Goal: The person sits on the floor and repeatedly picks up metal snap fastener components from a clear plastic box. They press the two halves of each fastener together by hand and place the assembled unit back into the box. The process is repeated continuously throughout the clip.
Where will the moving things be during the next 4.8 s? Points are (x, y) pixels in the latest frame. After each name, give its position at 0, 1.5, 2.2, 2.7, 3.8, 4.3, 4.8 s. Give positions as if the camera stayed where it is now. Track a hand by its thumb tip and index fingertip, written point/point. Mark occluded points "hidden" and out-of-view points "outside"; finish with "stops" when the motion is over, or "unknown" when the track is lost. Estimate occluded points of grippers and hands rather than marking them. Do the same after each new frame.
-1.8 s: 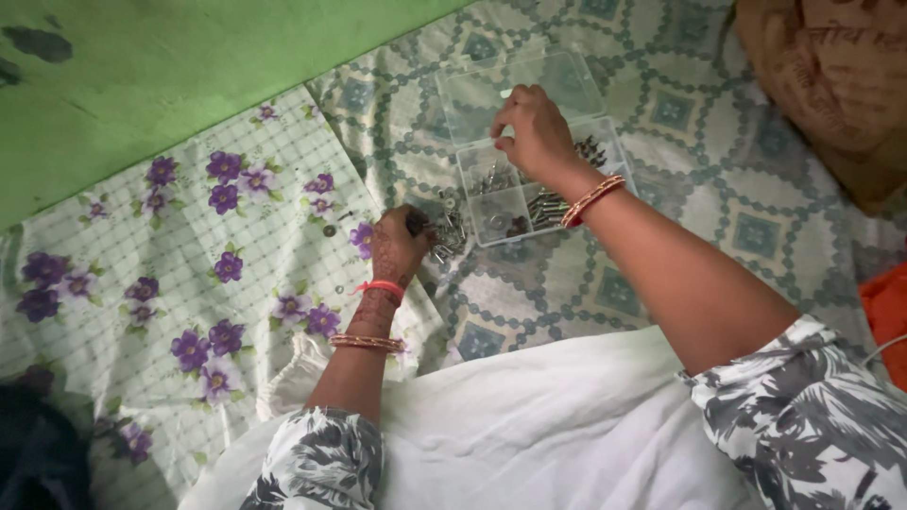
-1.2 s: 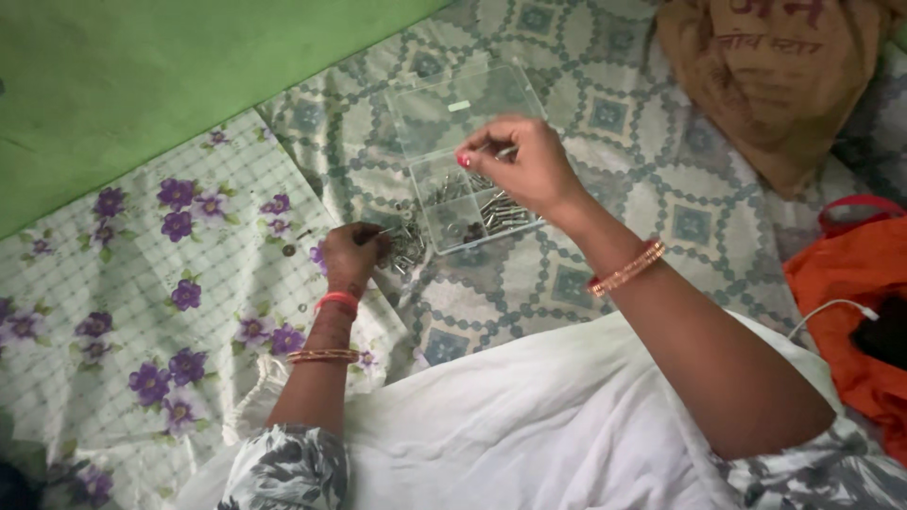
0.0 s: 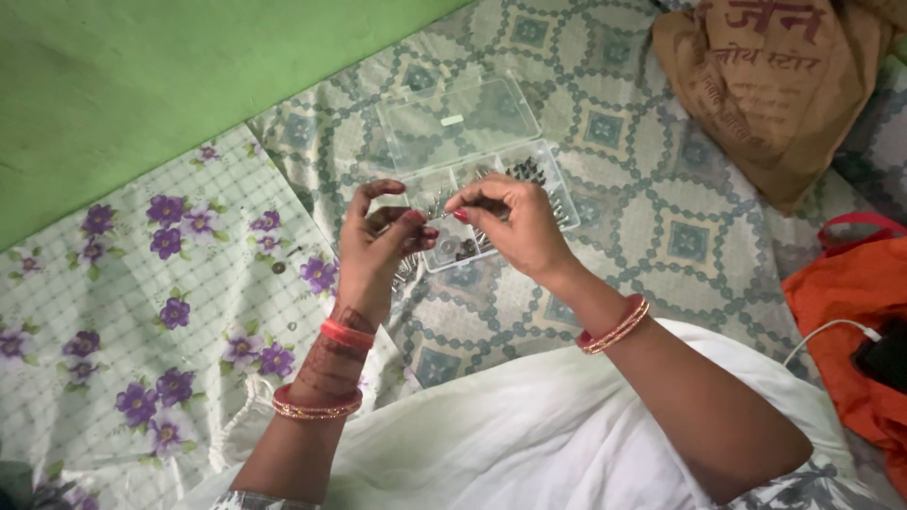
small silver screw: (444, 215) (439, 208) (441, 207) (441, 204) (439, 191) (436, 201) hidden
small metal nut: (425, 220) (433, 210) (436, 207) (435, 204) (429, 200) (392, 210) (392, 212)
left hand: (411, 214)/(409, 194) (435, 214)/(425, 206) (432, 209)/(426, 205) (430, 209)/(428, 207) (420, 207)/(424, 196) (385, 219)/(389, 208) (389, 218)/(394, 205)
right hand: (463, 212)/(452, 204) (451, 208)/(445, 204) (453, 206)/(445, 205) (453, 207)/(447, 197) (453, 193)/(451, 187) (436, 192)/(439, 190) (435, 190)/(439, 189)

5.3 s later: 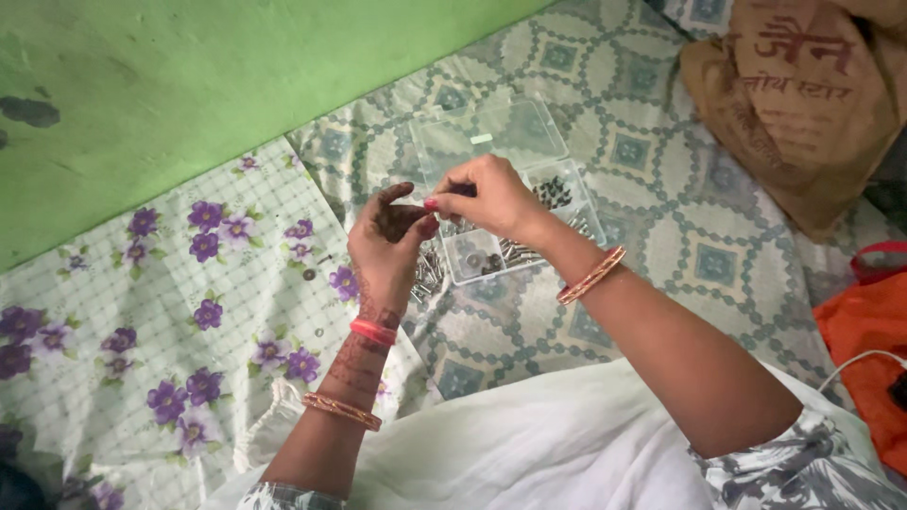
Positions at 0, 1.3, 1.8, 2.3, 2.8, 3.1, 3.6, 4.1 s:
small metal nut: (429, 214) (454, 208) (456, 211) (457, 213) (456, 207) (454, 203) (450, 206) hidden
left hand: (427, 218)/(411, 188) (446, 214)/(447, 202) (440, 208)/(449, 201) (450, 216)/(451, 208) (443, 207)/(449, 204) (445, 209)/(448, 201) (441, 209)/(444, 203) (426, 235)/(413, 216)
right hand: (432, 198)/(438, 207) (464, 207)/(460, 207) (461, 204)/(460, 201) (467, 204)/(465, 204) (465, 198)/(462, 196) (460, 203)/(459, 199) (462, 206)/(458, 200) (459, 200)/(461, 193)

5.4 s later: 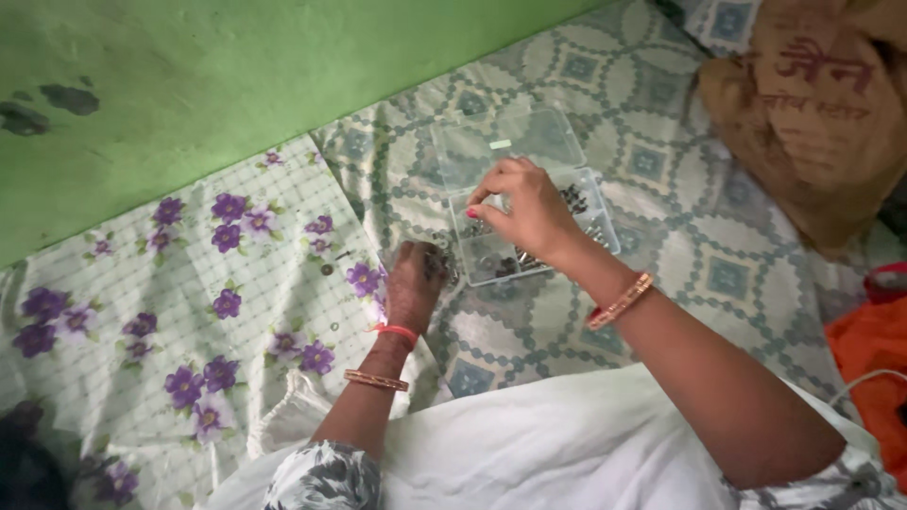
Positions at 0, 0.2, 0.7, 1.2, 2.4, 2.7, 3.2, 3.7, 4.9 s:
thin silver screw: (463, 211) (496, 214) (502, 218) (495, 218) (505, 218) stops
left hand: (441, 274)/(434, 251) (431, 260)/(423, 241) (480, 216)/(475, 214) (487, 218)/(486, 236) (490, 225)/(491, 210) (488, 221)/(489, 209) (485, 219)/(485, 208) (493, 221)/(491, 211) (492, 219)/(494, 211)
right hand: (472, 212)/(476, 204) (505, 217)/(506, 207) (515, 225)/(500, 223) (508, 230)/(499, 221) (520, 218)/(514, 214) (520, 220)/(517, 204) (519, 219)/(514, 208) (527, 209)/(520, 203) (523, 218)/(517, 209)

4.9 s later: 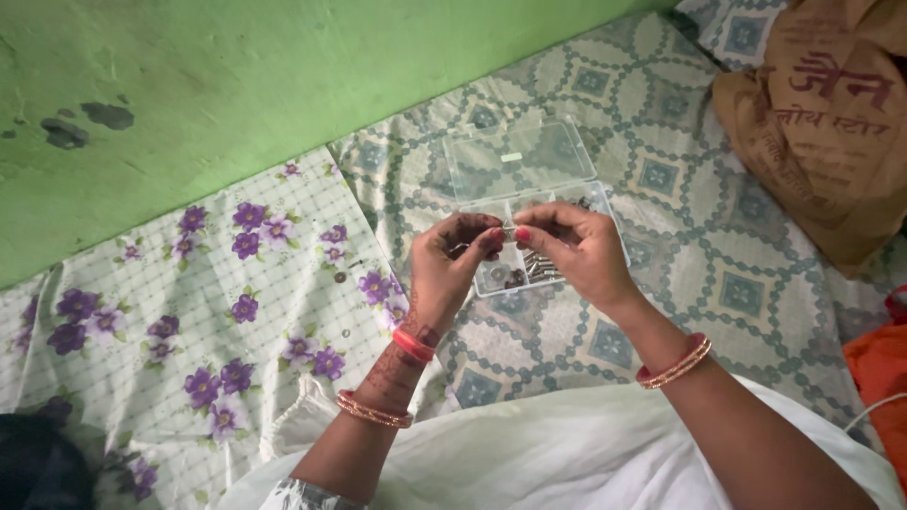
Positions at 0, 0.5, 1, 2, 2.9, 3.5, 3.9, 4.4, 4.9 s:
thin silver screw: (510, 228) (508, 230) (507, 232) (509, 232) (541, 216) (513, 233) (511, 256) (506, 237) (509, 233)
left hand: (494, 234)/(497, 225) (497, 235)/(497, 225) (497, 238)/(498, 229) (498, 241)/(492, 228) (435, 288)/(422, 262) (450, 300)/(439, 265) (453, 294)/(426, 259) (442, 284)/(424, 258) (410, 271)/(410, 263)
right hand: (526, 234)/(520, 224) (518, 235)/(511, 227) (519, 238)/(514, 229) (524, 238)/(518, 229) (547, 215)/(551, 212) (519, 235)/(518, 229) (517, 261)/(515, 257) (514, 243)/(510, 238) (518, 239)/(514, 233)

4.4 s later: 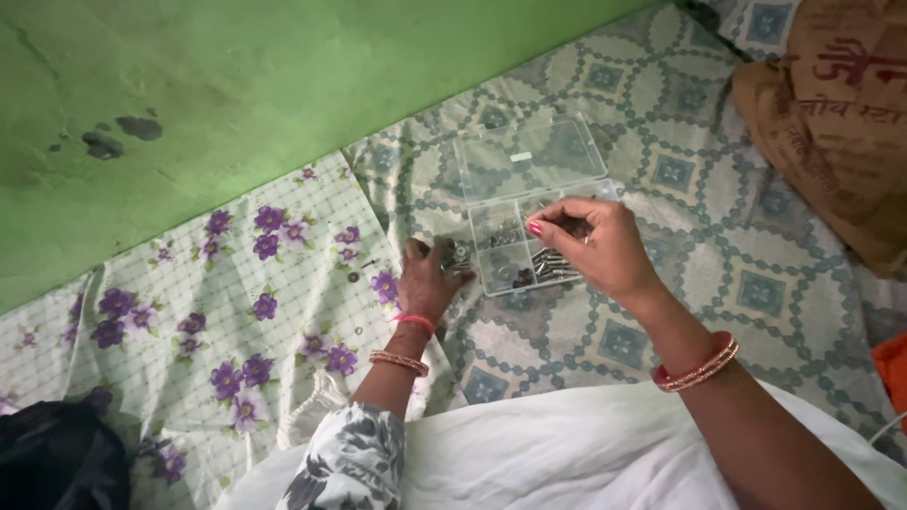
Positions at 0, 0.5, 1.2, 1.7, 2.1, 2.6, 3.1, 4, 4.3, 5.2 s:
thin silver screw: (529, 221) (532, 218) (532, 215) (535, 215) (510, 223) (517, 214) stops
small silver nut: hidden hidden hidden (429, 217) (502, 226) (507, 223) (512, 219) stops
left hand: (464, 273)/(447, 247) (434, 260)/(433, 252) (436, 247)/(435, 241) (445, 211)/(443, 205) (502, 226)/(494, 199) (510, 223)/(509, 209) (509, 220)/(506, 212) stops

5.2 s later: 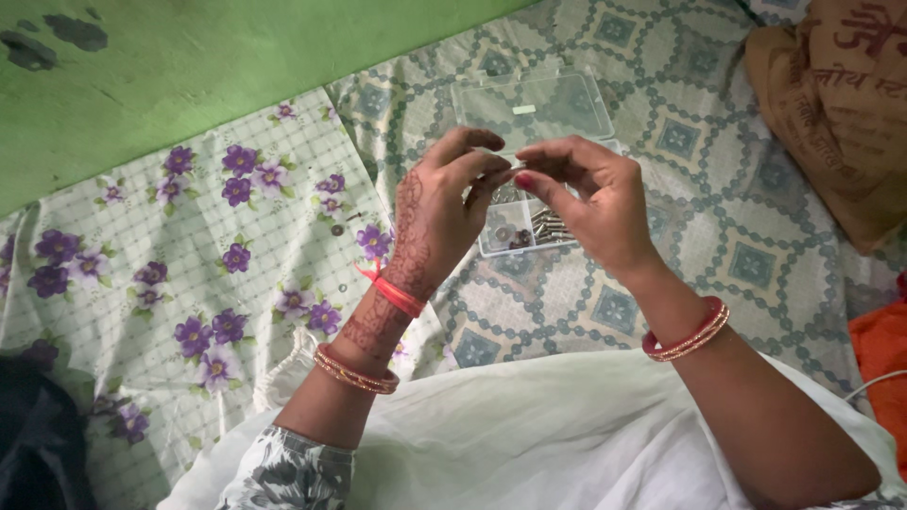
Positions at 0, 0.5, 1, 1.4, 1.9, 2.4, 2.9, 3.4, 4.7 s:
thin silver screw: (516, 167) (512, 172) (513, 176) (566, 178) (572, 168) (562, 167) (559, 164) (551, 165) (541, 142)
small silver nut: (510, 169) (506, 173) (508, 177) (441, 197) hidden hidden hidden hidden hidden
left hand: (503, 175)/(504, 166) (502, 176)/(496, 171) (506, 180)/(493, 175) (457, 200)/(457, 195) (439, 238)/(454, 216) (442, 240)/(455, 223) (423, 221)/(427, 217) (443, 238)/(446, 234) (453, 261)/(423, 231)
right hand: (529, 177)/(525, 161) (528, 180)/(522, 163) (530, 184)/(524, 169) (573, 180)/(572, 169) (589, 170)/(573, 161) (577, 171)/(567, 162) (570, 169)/(566, 162) (564, 172)/(561, 164) (553, 151)/(557, 144)

